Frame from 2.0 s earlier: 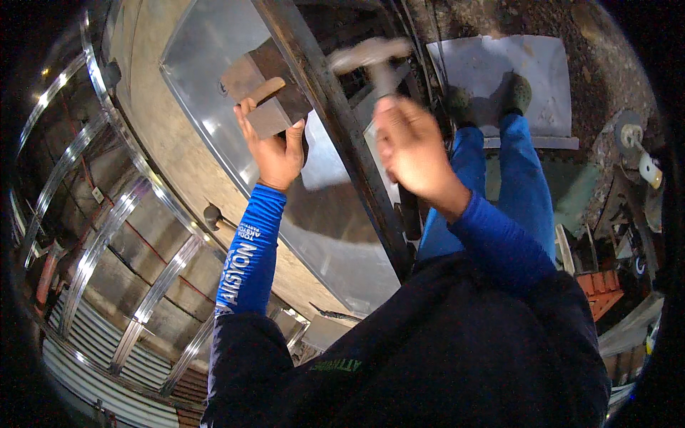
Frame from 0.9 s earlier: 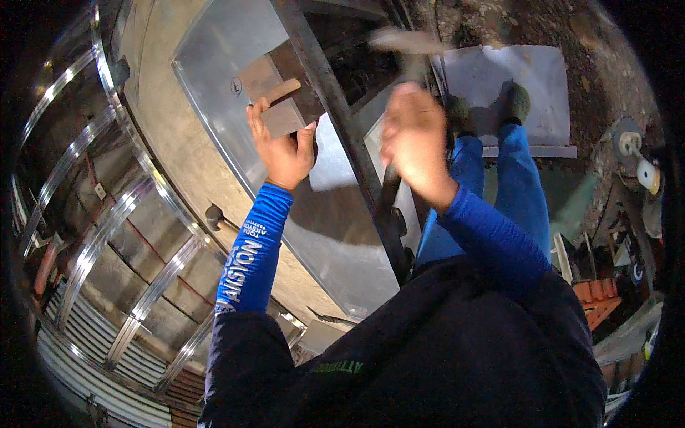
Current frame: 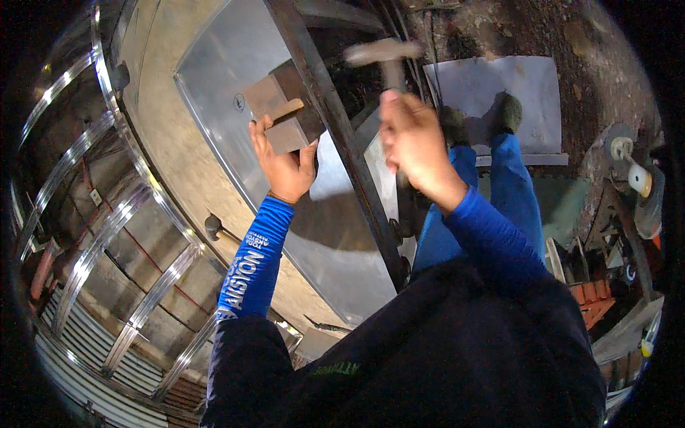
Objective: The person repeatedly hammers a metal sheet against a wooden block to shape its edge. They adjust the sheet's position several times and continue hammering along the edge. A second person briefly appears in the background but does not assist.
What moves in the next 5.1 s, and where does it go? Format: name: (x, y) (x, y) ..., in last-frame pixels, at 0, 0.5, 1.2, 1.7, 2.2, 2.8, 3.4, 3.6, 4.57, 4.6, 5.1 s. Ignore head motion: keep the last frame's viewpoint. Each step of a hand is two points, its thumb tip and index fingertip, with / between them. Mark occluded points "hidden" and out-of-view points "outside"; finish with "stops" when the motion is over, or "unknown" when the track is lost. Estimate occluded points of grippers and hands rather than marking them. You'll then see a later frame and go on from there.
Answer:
ball-peen hammer: (393, 79) (399, 66) (436, 54) (471, 123) (474, 107) (473, 60) (370, 95) (460, 77) (455, 77) (457, 77) (470, 78)
slotted brown block: (283, 110) (287, 106) (286, 106) (287, 108) (268, 68) (273, 74) (279, 78) (283, 80) (296, 89) stops
left hand: (316, 137)/(292, 117) (319, 137)/(295, 116) (318, 137)/(292, 116) (320, 135)/(276, 108) (306, 97)/(260, 72) (310, 106)/(284, 82) (318, 109)/(290, 83) (321, 113)/(290, 87) (336, 122)/(302, 91) (336, 122)/(302, 92) (332, 121)/(296, 94)
right hand: (386, 91)/(386, 118) (377, 79)/(379, 105) (408, 64)/(402, 88) (465, 127)/(467, 147) (468, 118)/(463, 132) (463, 71)/(448, 77) (373, 116)/(374, 128) (418, 94)/(410, 105) (449, 92)/(435, 109) (451, 90)/(438, 109) (435, 88)/(422, 102)

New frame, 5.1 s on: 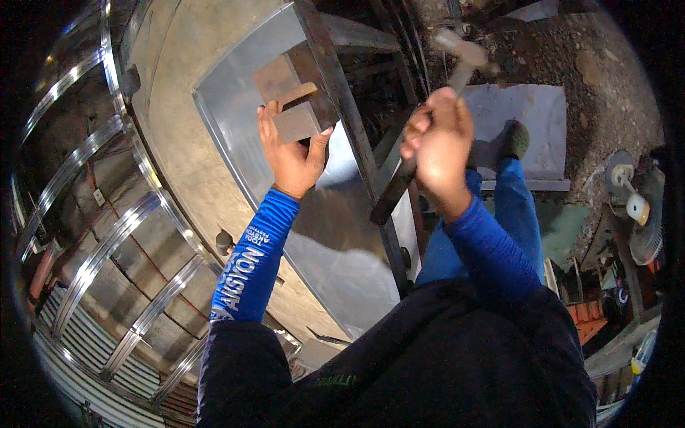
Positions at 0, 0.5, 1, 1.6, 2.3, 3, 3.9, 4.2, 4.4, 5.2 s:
ball-peen hammer: (459, 79) (368, 88) (429, 104) (449, 65) (368, 90) (434, 88) (493, 67) (450, 72) (411, 69) (452, 47)
slotted brown block: (294, 96) (290, 93) (291, 93) (282, 78) (284, 80) (290, 81) (283, 61) stops
left hand: (329, 129)/(294, 104) (328, 126)/(293, 101) (333, 128)/(295, 100) (321, 111)/(274, 84) (323, 114)/(293, 87) (326, 115)/(289, 87) (320, 96)/(288, 77) (318, 103)/(296, 84) stops
right hand: (426, 92)/(414, 106) (371, 105)/(379, 123) (418, 117)/(420, 142) (447, 77)/(437, 97) (365, 107)/(364, 126) (429, 98)/(424, 125) (492, 78)/(477, 92) (433, 87)/(426, 101) (405, 88)/(402, 110) (437, 54)/(430, 73)

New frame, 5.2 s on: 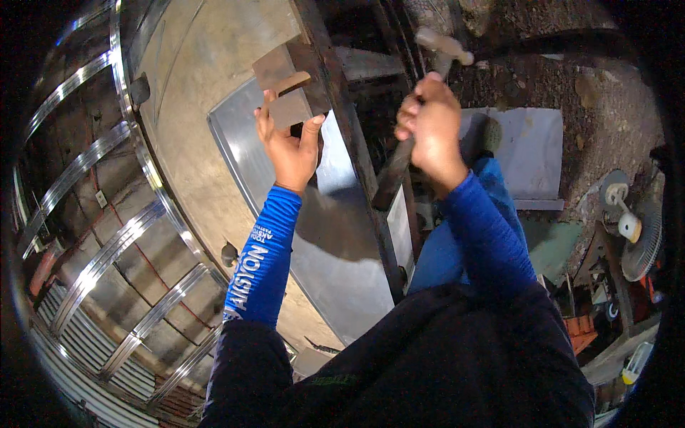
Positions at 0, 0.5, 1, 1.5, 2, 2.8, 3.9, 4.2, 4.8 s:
ball-peen hammer: (441, 66) (362, 62) (410, 36) (339, 53) (557, 234) (552, 235) hidden hidden hidden
slotted brown block: (290, 83) (288, 85) (288, 86) (286, 84) (269, 95) (289, 172) (319, 269) (319, 269) (317, 261)
left hand: (320, 118)/(302, 100) (320, 115)/(301, 100) (325, 117)/(297, 99) (323, 113)/(290, 95) (318, 110)/(260, 92) (311, 177)/(294, 175) (447, 304)/(434, 294) (426, 301)/(403, 296) (348, 239)/(310, 244)
right hand: (428, 73)/(421, 92) (365, 77)/(371, 101) (410, 52)/(406, 65) (349, 72)/(362, 94) (550, 244)/(555, 241) (534, 223)/(536, 220) (571, 175)/(578, 173) (565, 173)/(572, 172) (558, 204)/(564, 204)

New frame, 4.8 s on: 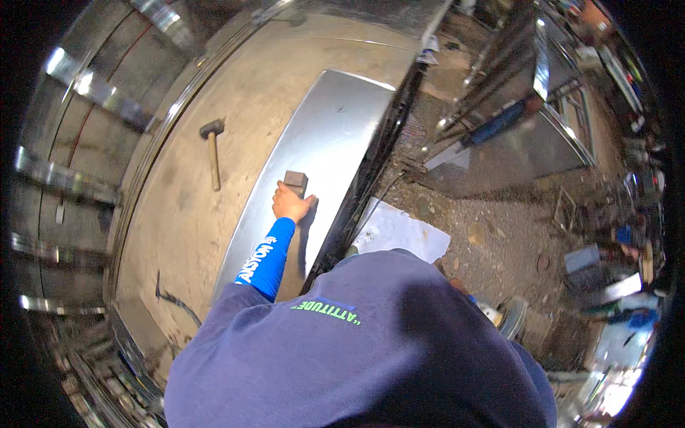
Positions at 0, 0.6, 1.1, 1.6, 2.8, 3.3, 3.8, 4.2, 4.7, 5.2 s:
ball-peen hammer: hidden hidden (410, 234) (221, 207) (211, 212) stops
slotted brown block: (294, 185) (252, 203) (190, 260) stops
long shiny metal sheet: (305, 171) (305, 171) (305, 171) (280, 214) (293, 263) (310, 256) (291, 270) (297, 248) (265, 209) (233, 142)
left hand: (313, 198)/(278, 183) (263, 210)/(254, 206) (201, 261)/(184, 261) (314, 283)/(306, 281) (252, 257)/(244, 258) (250, 260)/(248, 255) (208, 248)/(234, 264) (247, 248)/(241, 260) (214, 254)/(218, 261) (181, 206)/(180, 193)
right hand: (439, 282)/(442, 287) (440, 314)/(443, 317) (421, 259)/(432, 255) (232, 226)/(239, 225) (390, 258)/(387, 257) (338, 222)/(326, 233) (334, 214)/(323, 223) (326, 211)/(322, 214) (308, 185)/(307, 179) (326, 108)/(325, 94)

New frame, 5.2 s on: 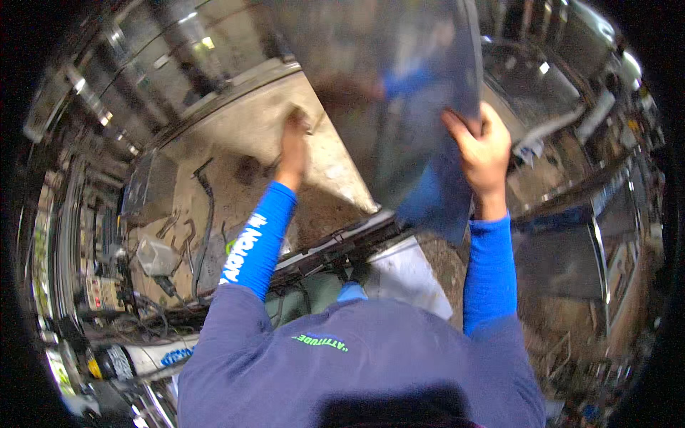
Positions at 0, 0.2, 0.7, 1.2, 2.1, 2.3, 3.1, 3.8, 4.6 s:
ball-peen hammer: (299, 144) (299, 144) (299, 144) (299, 144) (299, 144) (299, 144) (295, 135) (339, 165) hidden
slotted brown block: (248, 169) (248, 169) (248, 169) (248, 169) (248, 169) (248, 169) (248, 169) (248, 169) (267, 162)
long shiny metal sheet: (385, 91) (394, 67) (340, 178) (375, 181) (401, 161) stops
left hand: (292, 115)/(296, 108) (145, 91)/(191, 46) (293, 206)/(293, 202) (369, 206)/(377, 208) (430, 258)/(423, 256) (399, 277)/(392, 267) (300, 170)/(293, 168) (331, 178)/(325, 178) (277, 177)/(258, 167)
right hand: (446, 118)/(451, 110) (435, 119)/(456, 124) (451, 182)/(448, 165) (481, 155)/(476, 144) (469, 306)/(472, 306) (470, 319)/(472, 320) (405, 323)/(407, 326) (387, 266)/(383, 267) (396, 376)/(392, 381)

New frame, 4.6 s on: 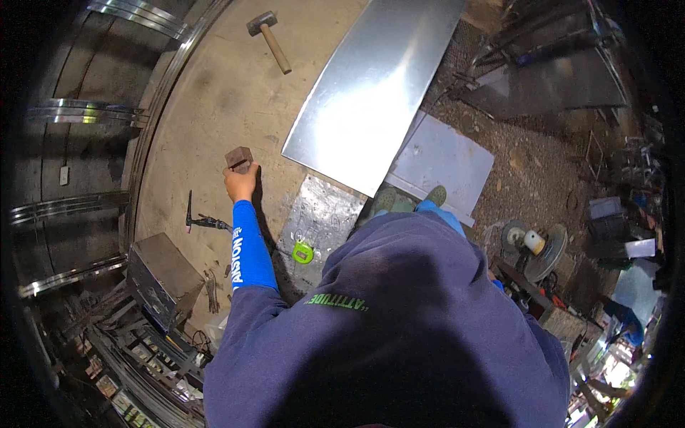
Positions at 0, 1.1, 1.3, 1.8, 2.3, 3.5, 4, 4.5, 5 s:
ball-peen hammer: hidden (468, 254) (464, 269) (454, 252) (452, 274) (448, 214) (456, 219) (430, 208) (440, 209)
slotted brown block: (239, 160) (376, 154) (386, 163) (393, 169) (407, 155) (430, 173) (428, 171) (427, 171) (423, 169)
left hand: (255, 163)/(226, 168) (380, 173)/(357, 152) (385, 189)/(370, 148) (376, 184)/(368, 149) (381, 160)/(373, 129) (393, 137)/(397, 124) (391, 134)/(395, 121) (390, 133)/(397, 122) (386, 131)/(394, 123)
right hand: (481, 267)/(480, 273) (456, 269)/(459, 275) (448, 280)/(452, 284) (438, 262)/(442, 265) (434, 279)/(431, 287) (418, 218)/(409, 219) (415, 218)/(407, 219) (399, 215)/(390, 220) (404, 214)/(397, 220)

